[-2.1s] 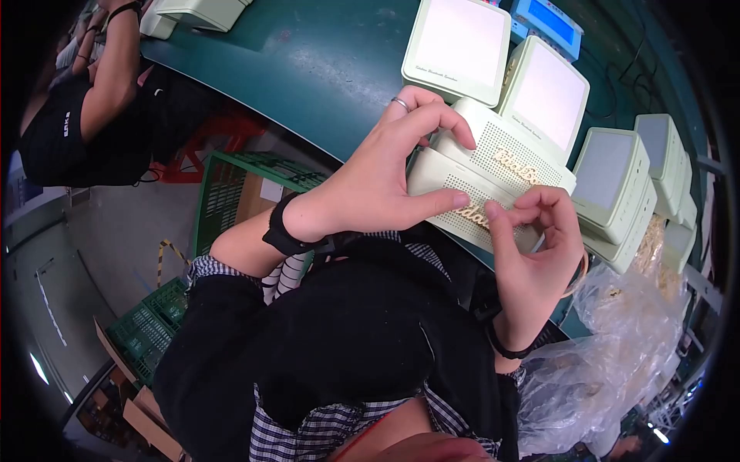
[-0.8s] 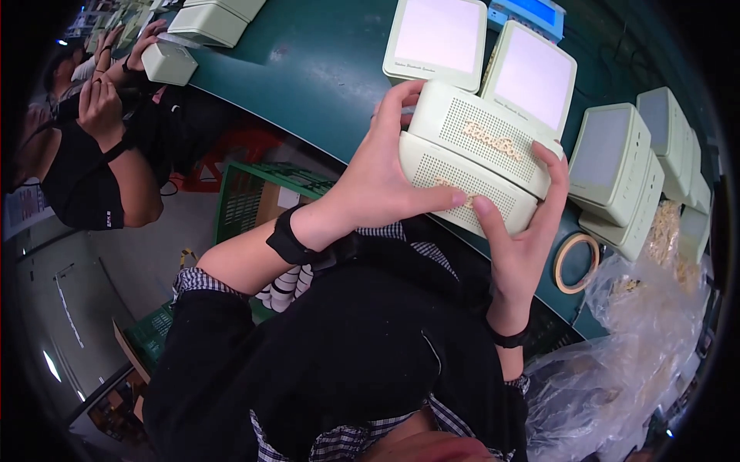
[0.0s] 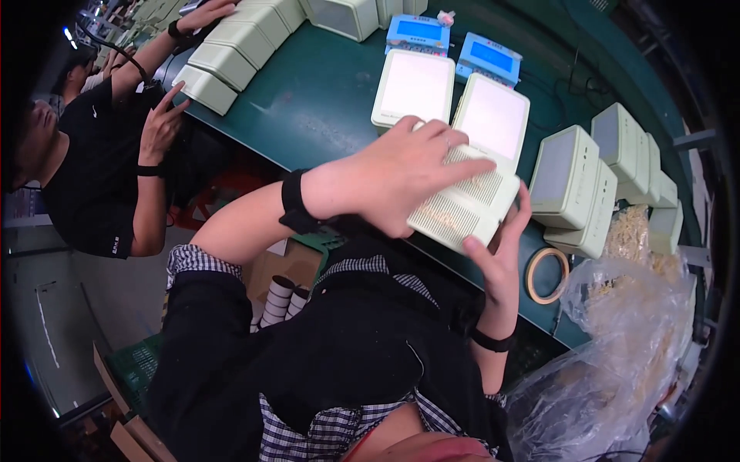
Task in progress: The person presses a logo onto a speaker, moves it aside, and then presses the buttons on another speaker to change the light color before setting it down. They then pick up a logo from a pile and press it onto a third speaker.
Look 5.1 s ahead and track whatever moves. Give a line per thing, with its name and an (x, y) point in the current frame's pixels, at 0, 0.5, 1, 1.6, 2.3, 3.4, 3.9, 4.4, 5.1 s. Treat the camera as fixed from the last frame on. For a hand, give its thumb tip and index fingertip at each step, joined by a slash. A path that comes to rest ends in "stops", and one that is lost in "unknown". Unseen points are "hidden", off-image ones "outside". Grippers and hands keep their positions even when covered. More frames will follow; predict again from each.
cream light-panel speaker: (451, 219) (430, 230) (415, 216) (380, 196) (407, 196) (401, 180) stops
cream light-panel speaker: (480, 182) (466, 258) (451, 246) (488, 225) (497, 226) (489, 229) stops
pair of cream speakers: (573, 188) (573, 188) (573, 188) (573, 188) (573, 188) (590, 185) (593, 191) (645, 75) (626, 81)
left hand: (420, 225)/(489, 165) (394, 256)/(440, 214) (372, 239)/(410, 188) (340, 216)/(371, 174) (363, 199)/(412, 174) (390, 225)/(403, 167) (389, 223)/(407, 170) stops
right hand: (461, 238)/(519, 179) (429, 268)/(492, 214) (430, 268)/(469, 177) (476, 270)/(534, 196) (483, 270)/(538, 202) (552, 181)/(607, 162) (573, 206)/(611, 161) (638, 57)/(658, 67) (622, 86)/(640, 94)

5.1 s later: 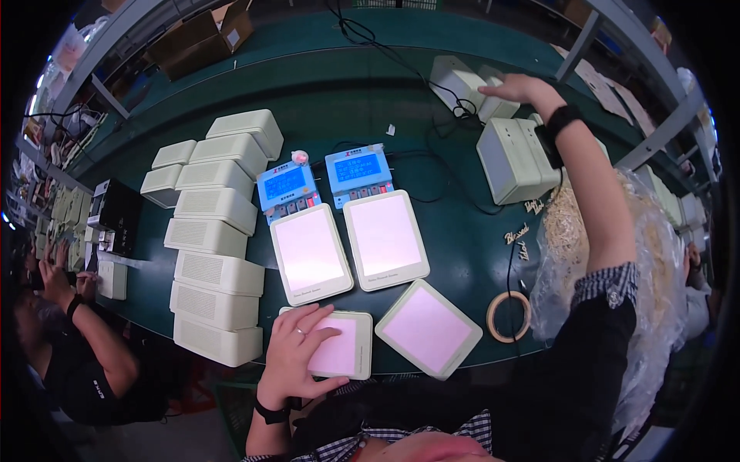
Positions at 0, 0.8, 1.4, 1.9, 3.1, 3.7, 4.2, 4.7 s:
pair of cream speakers: (474, 90) (538, 108) stops
pair of cream speakers: (513, 159) (504, 161) (485, 47) (426, 76) (487, 91) stops
pair of cream speakers: (548, 144) (548, 144) (548, 144) (548, 144) (558, 153) (572, 130) (576, 131) (590, 135)
left hand: (348, 380)/(333, 335) (344, 372)/(334, 331) (345, 372)/(334, 331) (347, 377)/(334, 338) (341, 369)/(328, 331) (343, 379)/(316, 335) (343, 380)/(315, 336) (347, 371)/(325, 329)
right hand: (473, 89)/(493, 74) (501, 168)/(524, 125) (491, 63)/(516, 29) (409, 78)/(434, 63) (551, 141)/(572, 124) (560, 119)/(575, 106) (572, 141)/(581, 117) (592, 165)/(599, 149)

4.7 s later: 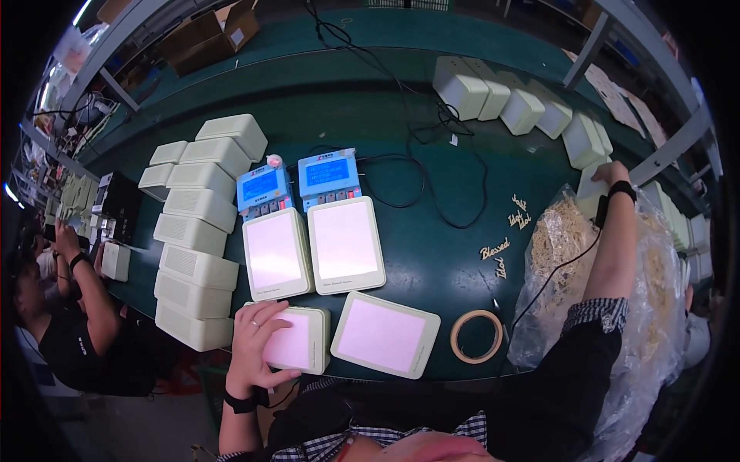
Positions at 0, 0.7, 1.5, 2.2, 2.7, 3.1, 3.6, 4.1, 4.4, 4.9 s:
cream light-panel speaker: (289, 338) (295, 343) (303, 340) (311, 351) (311, 351) (311, 351) (311, 351) (311, 351) (311, 351) (303, 346)
cream light-panel speaker: (385, 335) (385, 335) (382, 329) (435, 286) (447, 281) (458, 297) stops
cream light-panel speaker: (346, 245) (346, 245) (346, 245) (348, 239) (370, 256) (385, 278) (395, 254) (376, 313) (363, 320) (455, 323)
cream light-panel speaker: (593, 191) (405, 71) (450, 150) stops
left hand: (303, 371)/(286, 328) (309, 378)/(296, 326) (316, 374)/(319, 320) (378, 293)/(353, 217) (385, 305)/(367, 234) (395, 289)/(355, 221) (422, 301)/(387, 223) (365, 334)/(378, 261) (356, 382)/(330, 276) (325, 387)/(349, 339)
right hand: (595, 178)/(605, 162) (411, 75)/(419, 54) (399, 365)/(382, 308) (419, 315)/(455, 263) (422, 301)/(466, 256) (417, 319)/(439, 277) (442, 315)/(456, 276) (416, 340)/(394, 299) (377, 353)/(351, 292) (496, 354)/(451, 275)

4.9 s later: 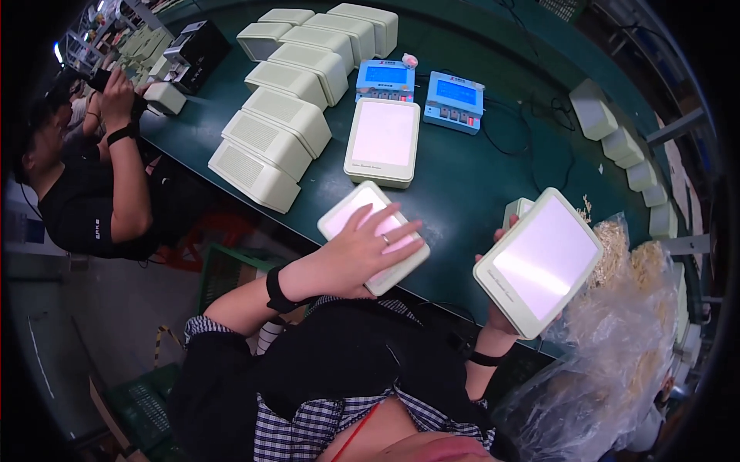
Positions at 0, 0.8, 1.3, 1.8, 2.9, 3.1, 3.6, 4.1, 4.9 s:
cream light-panel speaker: (373, 237) (465, 204) stops
cream light-panel speaker: (383, 140) (384, 141) (384, 185) (387, 181) stops
cream light-panel speaker: (539, 262) (528, 259) (530, 253) (533, 260) (519, 256) (522, 256) (521, 253) (519, 252) (550, 266)
left hand: (369, 291)/(425, 245) (387, 195)/(392, 142) (369, 235)/(382, 179) (371, 231)/(392, 174) (377, 222)/(391, 176) (366, 230)/(388, 177) (367, 231)/(391, 176) (367, 230)/(391, 176) (384, 219)/(390, 174)
right hand: (560, 305)/(543, 222) (558, 307)/(535, 251) (555, 271)/(539, 223) (568, 275)/(543, 217) (550, 268)/(517, 221) (555, 273)/(520, 219) (554, 281)/(525, 220) (552, 272)/(523, 217) (582, 295)/(572, 257)

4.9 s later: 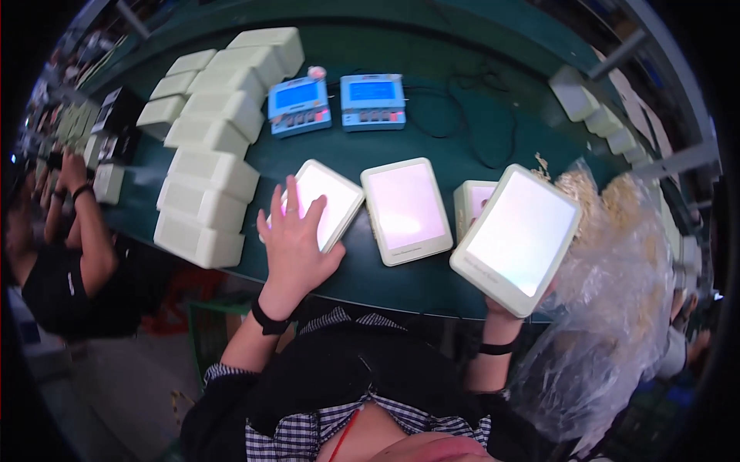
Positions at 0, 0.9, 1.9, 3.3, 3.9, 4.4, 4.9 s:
cream light-panel speaker: (320, 206) (320, 212) (291, 221) (438, 77) (524, 54) (536, 74) (538, 84)
cream light-panel speaker: (517, 239) (513, 60) (572, 113) stops
pair of cream speakers with plain grilles: (200, 223) (200, 223) (200, 223) (200, 223) (200, 223) (205, 220) (248, 232)
left hand: (333, 245)/(325, 200) (332, 255)/(322, 210) (273, 240)/(262, 176) (314, 221)/(295, 161) (227, 261)/(192, 230) (198, 221)/(161, 194) (239, 231)/(212, 193)
right hand: (556, 263)/(537, 224) (519, 42)/(511, 49) (415, 318)/(415, 222) (448, 137)/(472, 89) (518, 50)/(533, 46) (534, 69)/(549, 59) (395, 318)/(373, 215)

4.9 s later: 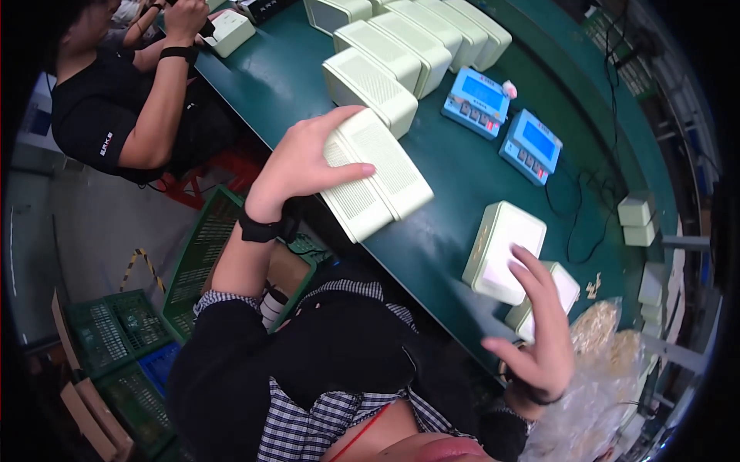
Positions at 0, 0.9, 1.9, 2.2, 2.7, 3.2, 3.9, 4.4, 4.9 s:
pair of cream speakers with plain grilles: (372, 176) (424, 233) (442, 244) stops
left hand: (372, 170)/(360, 113) (406, 275)/(453, 198) (427, 282)/(479, 252) (399, 224)/(408, 184) (361, 202)/(366, 168) (367, 205)/(375, 176) unknown
right hand: (481, 343)/(519, 254) (585, 318)/(600, 303) (565, 322)/(573, 312) (560, 304)/(567, 294) (582, 450)/(585, 457) (572, 352)/(586, 351) (575, 331)/(595, 323) (576, 335)/(592, 326) (578, 339)/(592, 328)

